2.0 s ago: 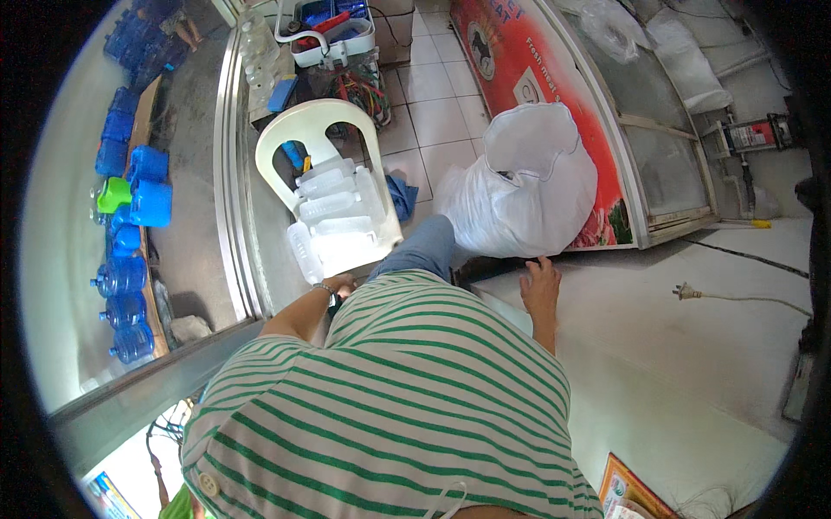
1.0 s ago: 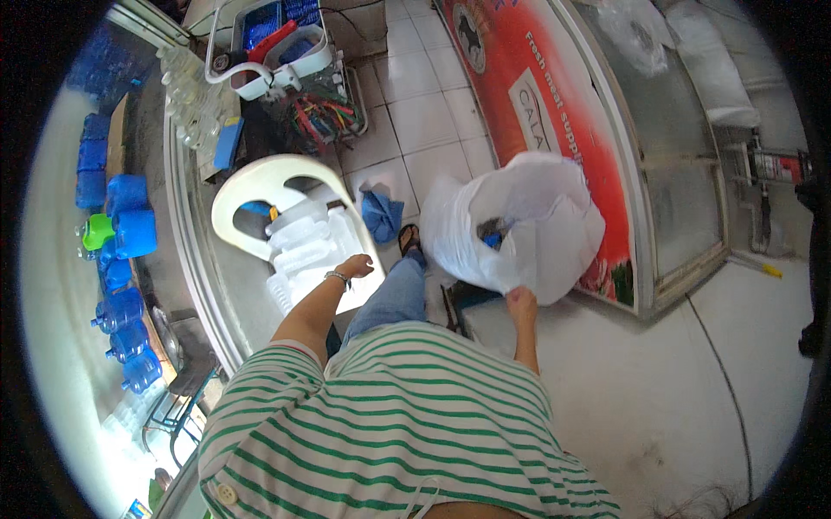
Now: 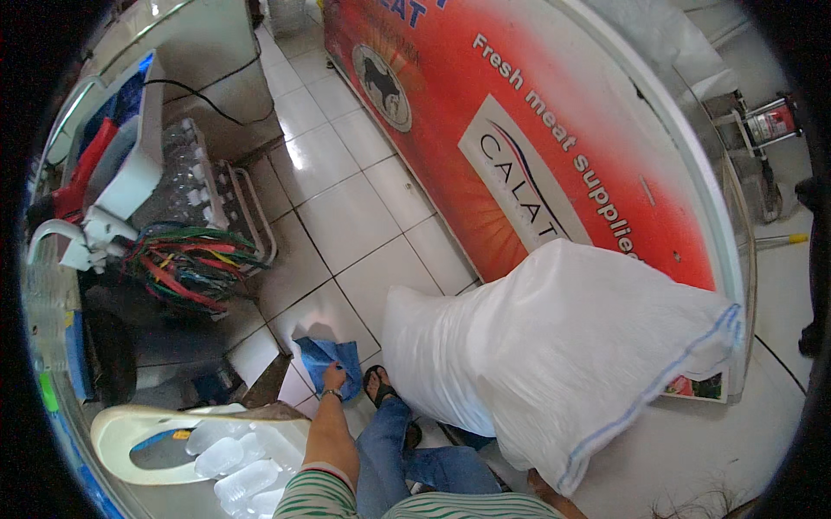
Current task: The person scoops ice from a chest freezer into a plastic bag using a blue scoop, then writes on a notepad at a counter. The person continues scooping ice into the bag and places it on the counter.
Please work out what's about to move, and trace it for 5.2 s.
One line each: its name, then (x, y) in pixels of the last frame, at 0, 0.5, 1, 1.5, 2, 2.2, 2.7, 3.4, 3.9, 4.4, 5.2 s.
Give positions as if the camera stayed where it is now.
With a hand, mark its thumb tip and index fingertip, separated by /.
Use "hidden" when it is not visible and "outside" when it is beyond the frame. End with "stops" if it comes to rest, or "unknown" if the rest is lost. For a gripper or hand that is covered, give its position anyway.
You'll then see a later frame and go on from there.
blue cloth: (330, 362) (328, 370) (287, 358) hidden (89, 194) (91, 117) outside hidden (49, 161) (65, 162) (59, 171)
white woven ice sack: (558, 350) (570, 371) (528, 354) hidden hidden hidden hidden hidden hidden hidden hidden
left hand: (345, 370)/(339, 363) (349, 361)/(347, 363) (309, 370)/(267, 347) unknown

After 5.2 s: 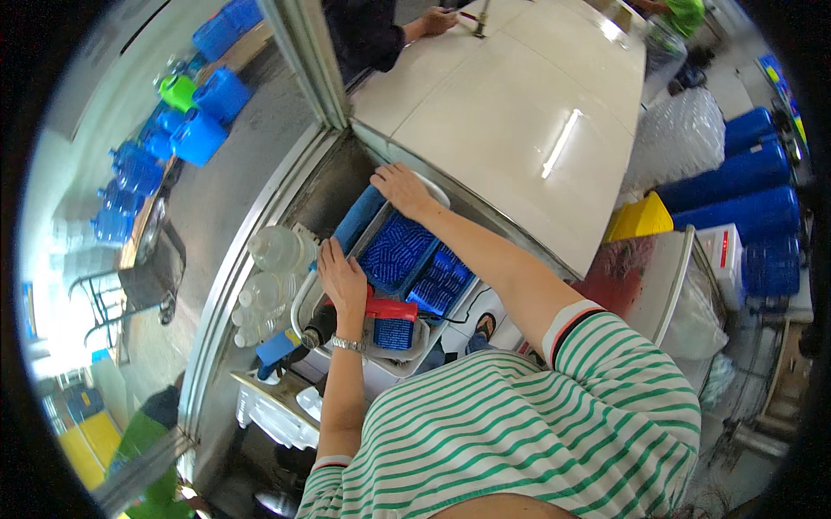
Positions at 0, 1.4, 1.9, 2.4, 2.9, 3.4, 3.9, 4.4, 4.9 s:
blue plastic scoop: (379, 512) (379, 512) (379, 512) (379, 512) (392, 506) (404, 500) (399, 492) (411, 489) (433, 488)
grey zigzag rag: hidden hidden hidden hidden hidden hidden (385, 476) (388, 470) (422, 479)
clear plastic bag: hidden (593, 509) (591, 478) outside stops
left hand: (352, 259)/(331, 240) (608, 510)/(622, 497) (592, 460)/(619, 461) (605, 513)/(623, 513) outside outside outside outside outside
right hand: (386, 190)/(370, 176) outside (568, 512)/(577, 514) outside (390, 501)/(390, 501) (392, 490)/(386, 495) (382, 485)/(381, 485) (388, 479)/(389, 477) (421, 479)/(420, 476)

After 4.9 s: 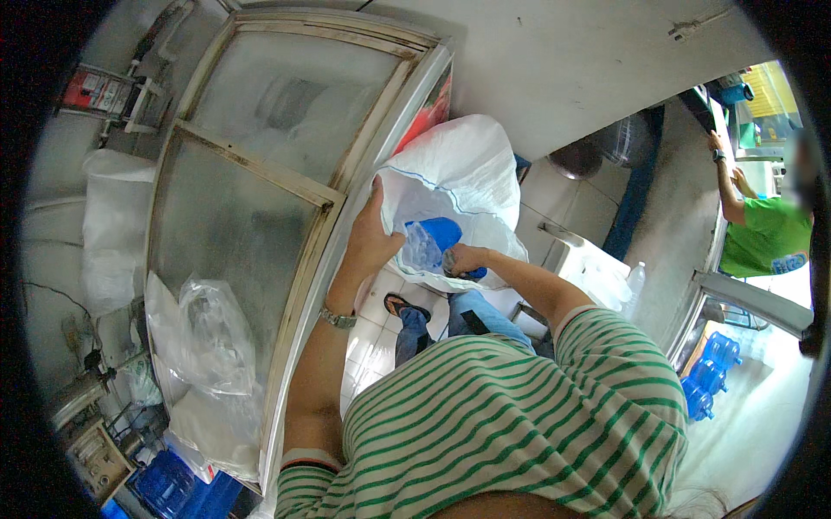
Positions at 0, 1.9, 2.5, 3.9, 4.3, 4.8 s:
white woven ice sack: (452, 195) (408, 181) (478, 221) stops
blue plastic scoop: (434, 241) (479, 232) (453, 224) (203, 399) (189, 369) (168, 343)
grey zigzag rag: (452, 263) (508, 304) (524, 307) (267, 392) (254, 357) (243, 358)
clear plastic bag: (217, 335) (217, 335) (217, 335) (219, 371) (187, 398) (200, 366)
left hand: (396, 234)/(374, 176) (362, 188)/(352, 138) (303, 304)/(290, 294) (177, 395)/(165, 386) (154, 424)/(146, 434) (193, 420)/(174, 411)
right hand: (456, 274)/(454, 265) (503, 306)/(499, 279) (518, 306)/(526, 256) (257, 394)/(244, 373) (252, 356)/(233, 344) (213, 307)/(202, 302)

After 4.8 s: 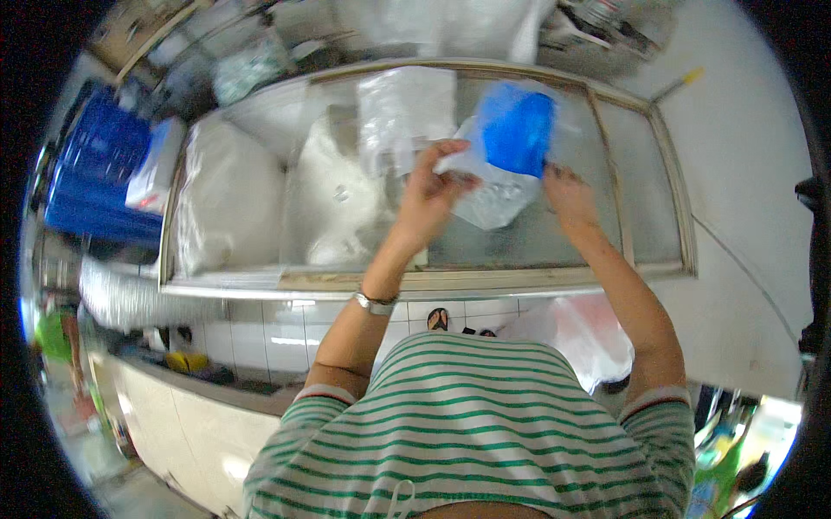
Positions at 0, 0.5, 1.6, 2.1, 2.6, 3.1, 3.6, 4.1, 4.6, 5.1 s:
blue plastic scoop: (518, 132) (523, 125) (645, 216) (644, 234) (690, 313) (697, 317) (694, 321) (680, 325) (686, 329) (704, 356)
grey zigzag rag: (541, 235) (571, 232) (605, 278) (612, 293) (663, 353) (673, 364) (664, 379) (650, 379) (660, 376) (669, 395)
left hand: (467, 180)/(464, 144) (340, 203)/(346, 195) (582, 265)/(574, 267) (627, 282)/(619, 283) (656, 346)/(655, 341) (678, 332)/(676, 342) (679, 342)/(680, 353) (669, 345)/(669, 358) (668, 347)/(669, 354) (693, 374)/(681, 382)
right hand: (550, 184)/(549, 170) (570, 206)/(571, 179) (624, 269)/(623, 256) (603, 290)/(635, 267) (674, 353)/(659, 343) (682, 368)/(684, 360) (672, 367)/(681, 363) (659, 370)/(676, 363) (653, 387)/(677, 373) (675, 389)/(667, 379)

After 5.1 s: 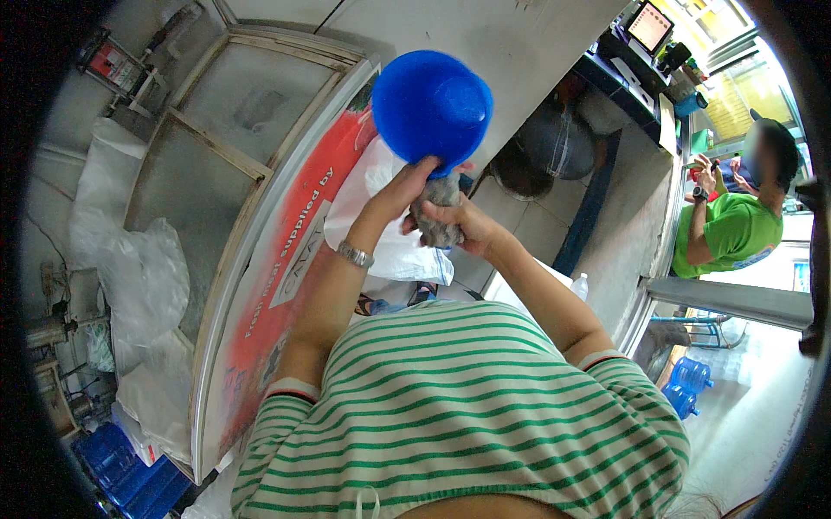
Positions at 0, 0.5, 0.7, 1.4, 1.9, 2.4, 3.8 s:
white woven ice sack: (390, 234) (393, 202) (396, 203) (377, 197) (370, 180) (360, 175) (364, 193)
blue plastic scoop: (431, 112) (546, 182) (508, 186) (450, 163) (427, 142) (419, 187) (340, 233)
grey zigzag rag: (439, 211) (534, 257) (515, 255) (423, 179) (427, 158) (427, 199) (390, 241)
left hand: (441, 148)/(468, 164) (439, 224)/(420, 225) (366, 213)/(366, 203) (299, 235)/(309, 211) (317, 224)/(306, 184) (301, 226)/(293, 180) (295, 250)/(288, 210)
right hand: (422, 203)/(415, 199) (523, 247)/(522, 249) (502, 257)/(504, 248) (425, 156)/(420, 164) (429, 161)/(435, 160) (425, 208)/(420, 195) (388, 256)/(388, 252)

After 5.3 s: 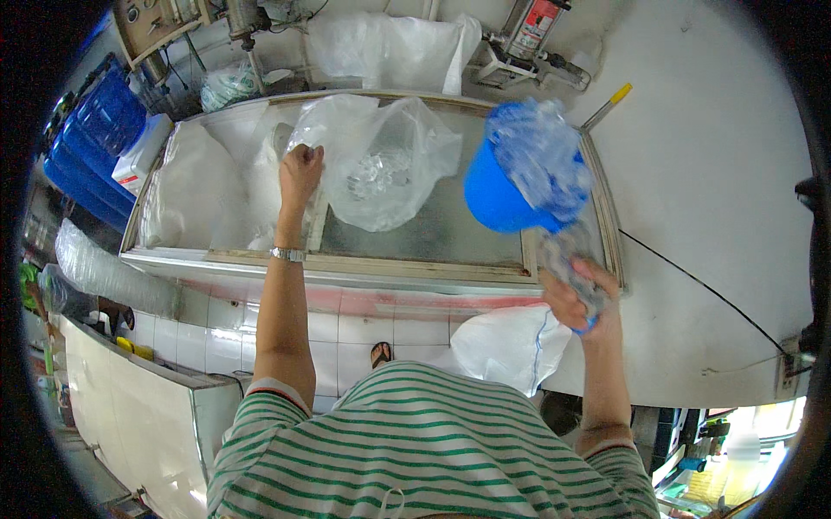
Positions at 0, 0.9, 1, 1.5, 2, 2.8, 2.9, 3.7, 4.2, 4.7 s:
white woven ice sack: (510, 345) (510, 345) (510, 345) (510, 345) (516, 349) (543, 349) (548, 347) (550, 342) (551, 339) (551, 348)
blue plastic scoop: (526, 171) (392, 132) (392, 129) (577, 174) (566, 361) hidden hidden (497, 342) (478, 347) (489, 345)
grey zigzag rag: (574, 266) (427, 169) (427, 166) (591, 269) (556, 403) (549, 357) (548, 353) (488, 361) (495, 368) (503, 375)
clear plastic bag: (383, 166) (355, 162) (362, 167) stops
left hand: (326, 151)/(312, 153) (276, 114)/(287, 114) (275, 135)/(285, 139) (314, 146)/(282, 121) (529, 324)/(530, 312) (500, 331)/(529, 304) (506, 341)/(533, 309) (506, 335)/(529, 303) (526, 328)/(544, 288) (510, 339)/(544, 311)
right hand: (580, 255)/(545, 254) (442, 175)/(445, 164) (445, 173)/(448, 162) (572, 280)/(578, 264) (551, 400)/(544, 403) (545, 368)/(551, 366) (544, 359)/(548, 357) (491, 364)/(488, 362) (474, 375)/(469, 373) (502, 386)/(493, 385)

